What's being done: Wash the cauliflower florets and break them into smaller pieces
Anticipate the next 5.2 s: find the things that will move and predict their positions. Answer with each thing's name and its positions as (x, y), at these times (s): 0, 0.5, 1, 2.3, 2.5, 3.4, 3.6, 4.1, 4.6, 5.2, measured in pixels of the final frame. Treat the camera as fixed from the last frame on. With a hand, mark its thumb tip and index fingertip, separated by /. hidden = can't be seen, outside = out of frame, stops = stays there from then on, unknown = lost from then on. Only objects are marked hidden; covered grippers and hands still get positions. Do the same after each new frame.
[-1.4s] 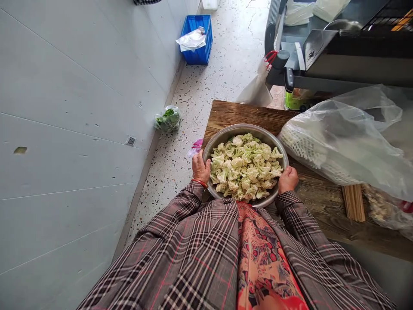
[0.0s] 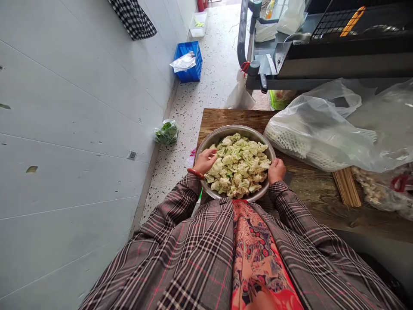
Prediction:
dark-bladed cleaver: (288, 178) (288, 178) (288, 178) (289, 193) (285, 192) (250, 188) (250, 188) (246, 189) (246, 187) (248, 183)
large cauliflower floret: hidden hidden (229, 147) (216, 176) (215, 177) (227, 185) (230, 186) (230, 186) (237, 190) (241, 192)
left hand: (218, 158)/(220, 152) (228, 140)/(231, 138) (232, 139)/(231, 137) (218, 180)/(215, 169) (219, 182)/(216, 168) (233, 192)/(231, 172) (236, 191)/(234, 174) (237, 193)/(234, 175) (247, 197)/(245, 184) (251, 200)/(252, 187)
right hand: (276, 160)/(271, 162) (279, 156)/(274, 159) (279, 157)/(274, 160) (294, 210)/(298, 211) unknown

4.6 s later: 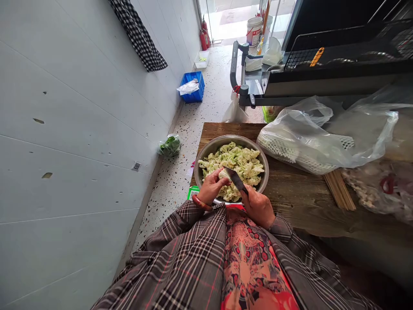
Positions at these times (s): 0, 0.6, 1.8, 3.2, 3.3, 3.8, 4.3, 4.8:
dark-bladed cleaver: (236, 180) (238, 177) (243, 174) (258, 153) (259, 153) (264, 153) (257, 159) (260, 165)
left hand: (231, 179)/(231, 172) (234, 181)/(237, 175) (234, 183)/(233, 170) (225, 137)/(226, 136) (229, 137)/(230, 135) (233, 135)/(233, 135) (213, 149)/(215, 146) (213, 149)/(214, 148)
right hand: (243, 193)/(237, 186) (244, 191)/(240, 185) (245, 184)/(240, 185) (254, 165)/(256, 171) (255, 165)/(257, 172) (260, 165)/(261, 170) (254, 172)/(255, 177) (256, 179)/(257, 183)

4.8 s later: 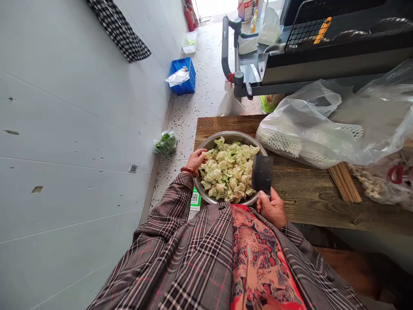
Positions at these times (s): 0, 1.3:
metal bowl of cauliflower florets: (230, 168) (221, 169)
dark-bladed cleaver: (262, 175) (289, 186)
left hand: (207, 154)/(208, 152) (200, 177)/(195, 173)
right hand: (259, 191)/(260, 195) (286, 202)/(287, 192)

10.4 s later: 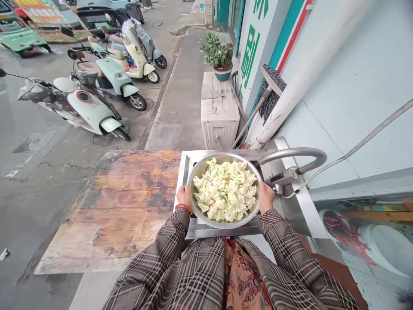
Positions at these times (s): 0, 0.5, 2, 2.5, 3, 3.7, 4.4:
left hand: (188, 185)/(188, 192) (195, 184)/(192, 186) (200, 175)/(197, 166) (245, 163)/(253, 173) (242, 169)/(243, 164) (224, 191)/(225, 181) (193, 178)/(192, 178)
right hand: (262, 181)/(257, 184) (265, 192)/(266, 187) (244, 165)/(243, 164) (243, 166)/(245, 174) (239, 172)/(236, 172) (239, 182)/(236, 175) (262, 190)/(263, 186)

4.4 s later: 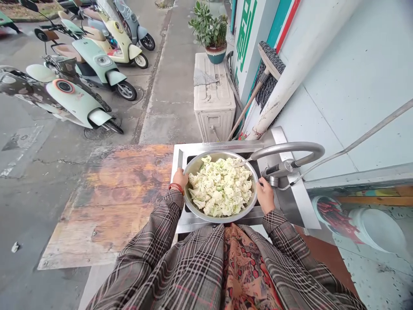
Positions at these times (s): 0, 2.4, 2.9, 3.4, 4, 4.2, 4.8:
left hand: (187, 173)/(186, 172) (181, 170)/(179, 177) (183, 167)/(182, 172) (191, 163)/(191, 165) (193, 174)/(190, 164) (191, 180)/(186, 167) (202, 185)/(202, 174)
right hand: (257, 182)/(258, 178) (262, 178)/(258, 186) (256, 179)/(254, 186) (257, 190)/(257, 185) (228, 183)/(225, 171) (234, 175)/(231, 171) (237, 181)/(237, 182)

